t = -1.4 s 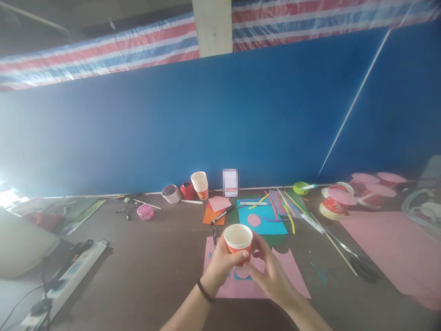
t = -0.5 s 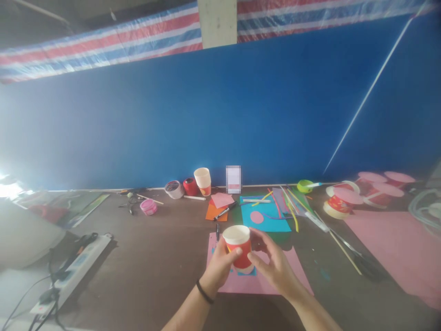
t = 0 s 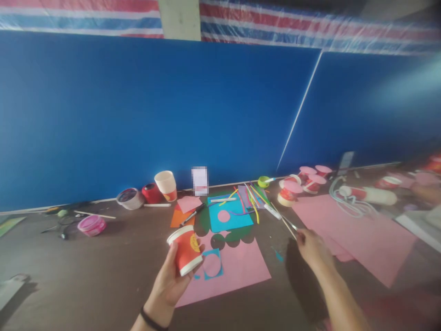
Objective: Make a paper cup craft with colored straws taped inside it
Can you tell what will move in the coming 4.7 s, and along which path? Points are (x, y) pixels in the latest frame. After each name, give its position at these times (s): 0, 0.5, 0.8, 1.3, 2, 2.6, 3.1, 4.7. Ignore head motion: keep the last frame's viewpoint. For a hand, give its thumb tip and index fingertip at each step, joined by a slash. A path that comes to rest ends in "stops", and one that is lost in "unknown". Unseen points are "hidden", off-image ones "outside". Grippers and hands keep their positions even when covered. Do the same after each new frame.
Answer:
red paper cup: (186, 250) (188, 243) (184, 239) (181, 238) (175, 236) (180, 239) (179, 230) (180, 238)
black-handled scissors: (298, 234) (295, 240) (215, 286) (202, 290) (198, 288) (198, 276) (220, 280) (261, 258)
left hand: (182, 240)/(189, 234) (182, 232)/(191, 229) (177, 228)/(186, 225) (174, 230)/(183, 225) (170, 228)/(179, 224) (177, 229)/(185, 225) (169, 221)/(177, 216) (168, 228)/(179, 224)
right hand: (295, 236)/(291, 234) (288, 246)/(287, 246) (220, 297)/(223, 300) (216, 290)/(214, 306) (209, 289)/(208, 305) (209, 283)/(210, 286) (233, 281)/(228, 299) unknown

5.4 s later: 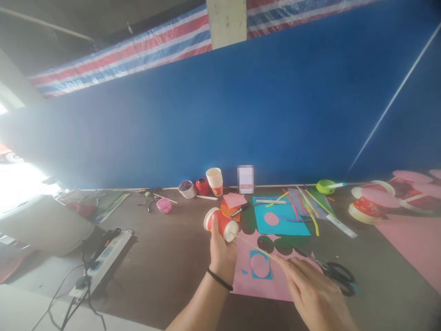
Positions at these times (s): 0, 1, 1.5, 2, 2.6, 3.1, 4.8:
red paper cup: (221, 225) (228, 225) (228, 226) (229, 228) (223, 227) (225, 227) (240, 248)
long wooden stick: (269, 257) (260, 254) (256, 256) (254, 253) (279, 262) (276, 260) (347, 251)
left hand: (217, 216)/(222, 215) (225, 217)/(230, 214) (224, 218)/(231, 214) (224, 219)/(231, 215) (216, 216)/(221, 215) (216, 217)/(222, 216) (249, 270)/(241, 233)
right hand: (289, 272)/(273, 256) (268, 265)/(270, 273) (268, 264)/(266, 277) (267, 264)/(265, 275) (309, 281)/(307, 286) (302, 279)/(301, 282) unknown

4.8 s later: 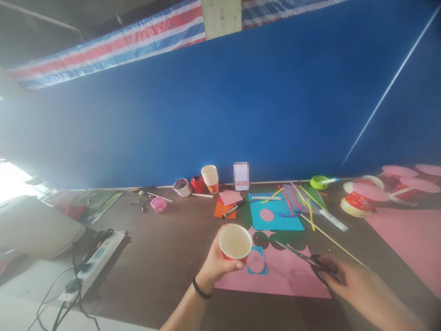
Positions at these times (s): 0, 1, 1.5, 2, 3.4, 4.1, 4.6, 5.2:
red paper cup: (235, 246) (230, 249) (232, 252) (231, 252) (238, 239) stops
black-handled scissors: hidden (285, 268) (287, 272) (285, 269) (283, 266) (278, 265) (275, 265) (272, 263)
left hand: (245, 267)/(236, 231) (230, 251)/(236, 235) (231, 251)/(239, 238) (229, 244)/(236, 237) (239, 244)/(244, 232) (248, 251)/(250, 233) (245, 249)/(248, 231) (243, 249)/(247, 230)

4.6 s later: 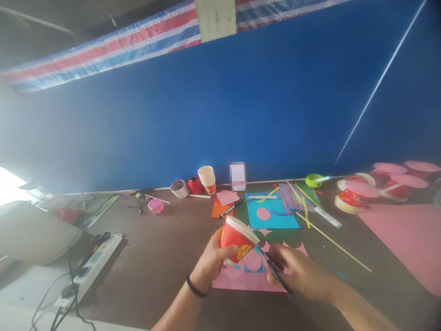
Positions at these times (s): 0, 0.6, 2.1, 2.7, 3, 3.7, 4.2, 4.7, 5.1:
red paper cup: (238, 239) (236, 240) (248, 246) (246, 249) (237, 247) stops
black-handled scissors: (269, 262) (267, 260) (271, 240) (271, 244) (273, 248) (265, 257) (263, 256) (264, 261) (270, 266)
left hand: (240, 248)/(243, 230) (238, 248)/(242, 230) (257, 260)/(247, 227) (254, 269)/(250, 242) (244, 248)/(243, 233) (245, 251)/(243, 234) (243, 250)/(242, 237) (243, 250)/(242, 236) (245, 254)/(246, 240)
right hand: (270, 272)/(273, 270) (268, 272)/(272, 270) (258, 252)/(259, 234) (259, 262)/(261, 239) (269, 260)/(265, 248) (272, 278)/(271, 260) (270, 282)/(270, 266) (272, 285)/(276, 273) (281, 290)/(284, 277)

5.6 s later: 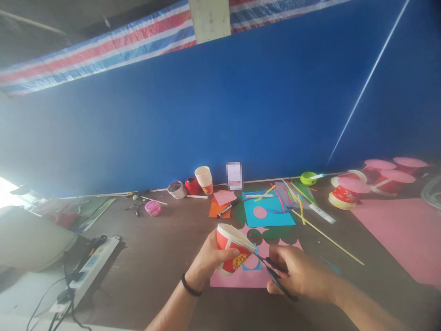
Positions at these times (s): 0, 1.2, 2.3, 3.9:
red paper cup: (234, 247) (223, 242) stops
left hand: (241, 252)/(241, 238) (223, 238)/(228, 227) (232, 250)/(227, 229) (232, 254)/(225, 229)
right hand: (274, 285)/(282, 275) (273, 280)/(287, 275) (277, 276)/(289, 277) (276, 274)/(286, 278)

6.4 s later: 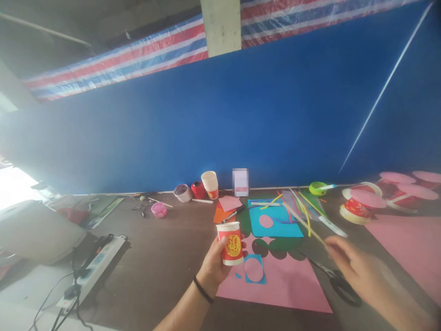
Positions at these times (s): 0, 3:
long wooden stick: (315, 234) (266, 269)
right hand: (328, 250)/(327, 249) (291, 283)/(275, 280)

